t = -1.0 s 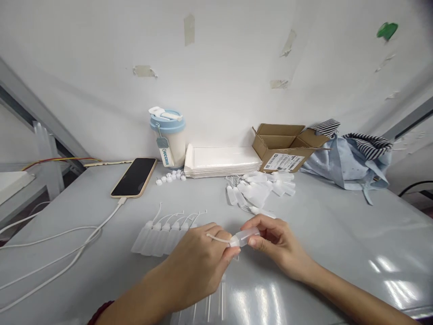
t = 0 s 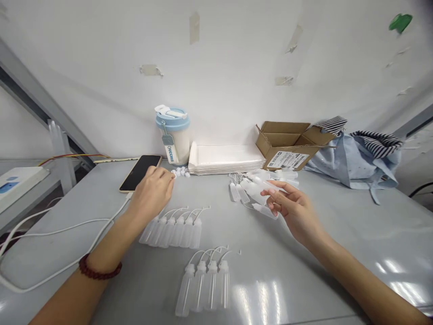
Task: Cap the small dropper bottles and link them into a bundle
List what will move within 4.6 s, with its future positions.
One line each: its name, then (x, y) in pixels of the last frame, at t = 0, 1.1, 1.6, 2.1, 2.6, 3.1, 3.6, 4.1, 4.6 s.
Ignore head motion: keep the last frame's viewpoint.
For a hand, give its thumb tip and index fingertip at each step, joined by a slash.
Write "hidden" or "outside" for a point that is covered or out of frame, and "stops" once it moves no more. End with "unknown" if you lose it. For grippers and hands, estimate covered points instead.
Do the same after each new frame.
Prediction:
translucent dropper bottle: (224, 285) (224, 285) (224, 285) (221, 285) (226, 278) (245, 233) (246, 229) (248, 232) (249, 238)
small white nozzle cap: hidden (168, 181) (168, 183) (167, 183) (166, 184) (212, 199) (231, 225) (232, 226) (233, 222)
left hand: (173, 179)/(175, 180) (168, 182)/(172, 180) (169, 182)/(173, 181) (167, 183)/(170, 181) (167, 184)/(169, 183) (214, 200)/(214, 199) (236, 227)/(239, 223) (234, 229)/(240, 219) (236, 224)/(238, 204)
right hand: (271, 189)/(266, 184) outside/(219, 267) outside/(220, 259) (232, 309)/(222, 261) (238, 301)/(224, 256) (250, 245)/(245, 217) (262, 246)/(241, 215) (248, 220)/(239, 215) (246, 224)/(241, 221)

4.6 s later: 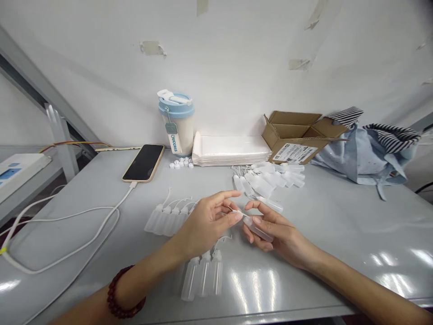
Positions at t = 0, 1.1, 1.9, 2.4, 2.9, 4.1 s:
translucent dropper bottle: (258, 229) (255, 235) (259, 239) (261, 241) hidden (250, 211)
small white nozzle cap: (239, 213) (247, 235) (252, 237) (253, 236) hidden (236, 211)
left hand: (242, 215)/(244, 196) (257, 244)/(257, 232) (253, 244)/(252, 249) (254, 236)/(247, 256) (241, 216)/(241, 232) (237, 211)/(229, 235)
right hand: (253, 215)/(247, 212) (247, 231)/(251, 234) (254, 225)/(262, 241) (253, 224)/(261, 242) (241, 205)/(244, 216) (255, 211)/(244, 210)

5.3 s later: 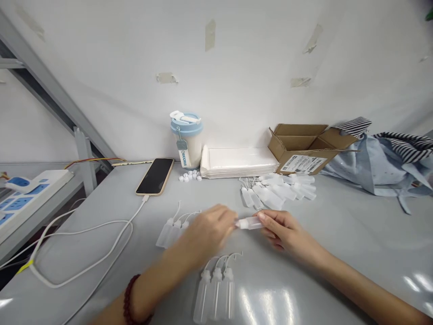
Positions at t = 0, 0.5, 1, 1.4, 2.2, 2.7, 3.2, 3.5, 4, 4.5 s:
translucent dropper bottle: (251, 223) (264, 202) (264, 202) (268, 205) hidden hidden hidden hidden hidden hidden
translucent dropper bottle: (227, 294) (227, 294) (227, 294) (227, 294) (228, 293) (242, 254) (250, 223) (252, 222) (250, 215) (249, 213)
small white nozzle cap: hidden hidden hidden (191, 189) (195, 192) (198, 190) (237, 212) stops
left hand: (234, 221)/(234, 226) (187, 184)/(193, 175) (188, 185)/(192, 179) (191, 190)/(196, 187) (195, 192)/(199, 191) (201, 191)/(203, 184) (239, 209)/(240, 209) (237, 208)/(240, 208) (236, 208)/(238, 210) (237, 208)/(237, 212)
right hand: (258, 212)/(260, 231) (264, 204)/(258, 196) (264, 205)/(260, 199) (266, 203)/(267, 205) outside/(224, 270) (245, 276)/(241, 241) (262, 240)/(254, 217) (264, 233)/(250, 211) (264, 217)/(251, 209) (262, 220)/(255, 214)

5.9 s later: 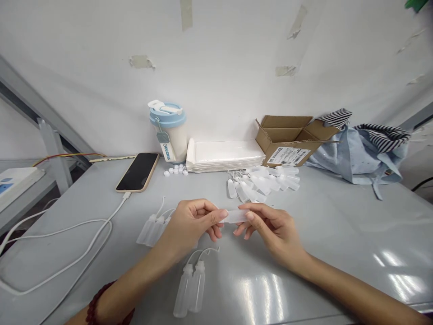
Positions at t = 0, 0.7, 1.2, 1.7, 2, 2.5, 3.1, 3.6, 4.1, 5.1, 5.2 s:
translucent dropper bottle: (234, 217) (235, 212) (235, 214) (237, 218) (235, 206) (249, 191) hidden hidden hidden hidden hidden
translucent dropper bottle: (197, 288) (197, 288) (197, 288) (197, 288) (197, 288) (197, 288) (197, 288) (200, 291) (207, 312) (225, 234) (226, 228)
small white nozzle cap: (222, 217) (223, 212) (224, 214) (224, 217) (224, 205) hidden hidden hidden hidden hidden hidden
small white nozzle cap: hidden hidden hidden hidden hidden hidden hidden hidden (164, 178) (213, 209) (215, 211)
left hand: (230, 211)/(224, 222) (225, 210)/(227, 229) (226, 213)/(225, 233) (228, 217)/(222, 240) (212, 209)/(210, 215) (164, 178)/(171, 174) (164, 179)/(171, 173) (165, 178)/(172, 177) (164, 177)/(169, 179) (216, 208)/(215, 207) (217, 207)/(218, 206)
right hand: (247, 214)/(237, 211) (248, 208)/(239, 211) (247, 207)/(238, 213) (245, 218)/(237, 227) (246, 204)/(242, 213) (259, 189)/(248, 182) (221, 313)/(202, 287) outside/(200, 314) (218, 319)/(209, 307) (236, 231)/(225, 228) (236, 227)/(227, 223)

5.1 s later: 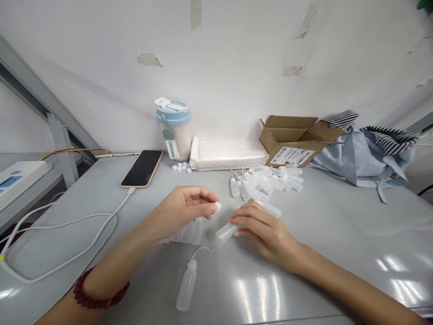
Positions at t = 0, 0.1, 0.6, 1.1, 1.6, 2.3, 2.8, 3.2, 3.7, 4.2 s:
translucent dropper bottle: (228, 231) (229, 226) (235, 218) (234, 216) (242, 213) (247, 224) (245, 216) (242, 219) (247, 229) (248, 227)
small white nozzle cap: (217, 207) (219, 208) hidden hidden hidden hidden (219, 218) (228, 222) (234, 222) (235, 222)
left hand: (220, 205)/(218, 204) (222, 204)/(222, 203) (228, 215)/(214, 231) (237, 218)/(219, 236) (241, 221)/(245, 227) (244, 227)/(245, 233) (225, 218)/(230, 209) (235, 225)/(236, 222) (241, 224)/(237, 215) (239, 223)/(237, 221)
right hand: (240, 228)/(229, 225) (240, 225)/(230, 221) (243, 220)/(236, 212) (254, 223)/(241, 220) (267, 214)/(264, 203) (254, 215)/(243, 214) (238, 221)/(241, 216) (234, 222)/(238, 220) (235, 236)/(234, 225) (238, 233)/(238, 219)

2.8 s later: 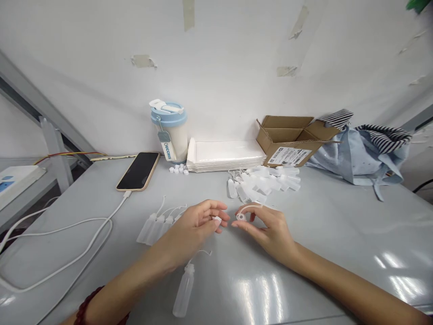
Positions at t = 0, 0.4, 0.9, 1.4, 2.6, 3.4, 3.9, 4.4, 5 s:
translucent dropper bottle: (242, 218) (239, 221) (244, 231) (245, 229) (248, 231) (250, 231) (250, 225) stops
small white nozzle cap: (216, 220) (225, 224) (230, 225) (232, 224) (233, 226) (234, 229) (232, 223) (233, 225) (233, 227)
left hand: (222, 220)/(227, 211) (232, 227)/(233, 224) (237, 226)/(234, 217) (236, 225)/(234, 223) (232, 229)/(239, 230) (229, 231)/(239, 234) (233, 221)/(232, 239) (235, 223)/(231, 245) (237, 225)/(230, 254)
right hand: (235, 223)/(239, 218) (232, 224)/(236, 221) (232, 238)/(231, 227) (236, 235)/(235, 221) (238, 235)/(236, 225) (235, 240)/(235, 225) (244, 230)/(239, 223) stops

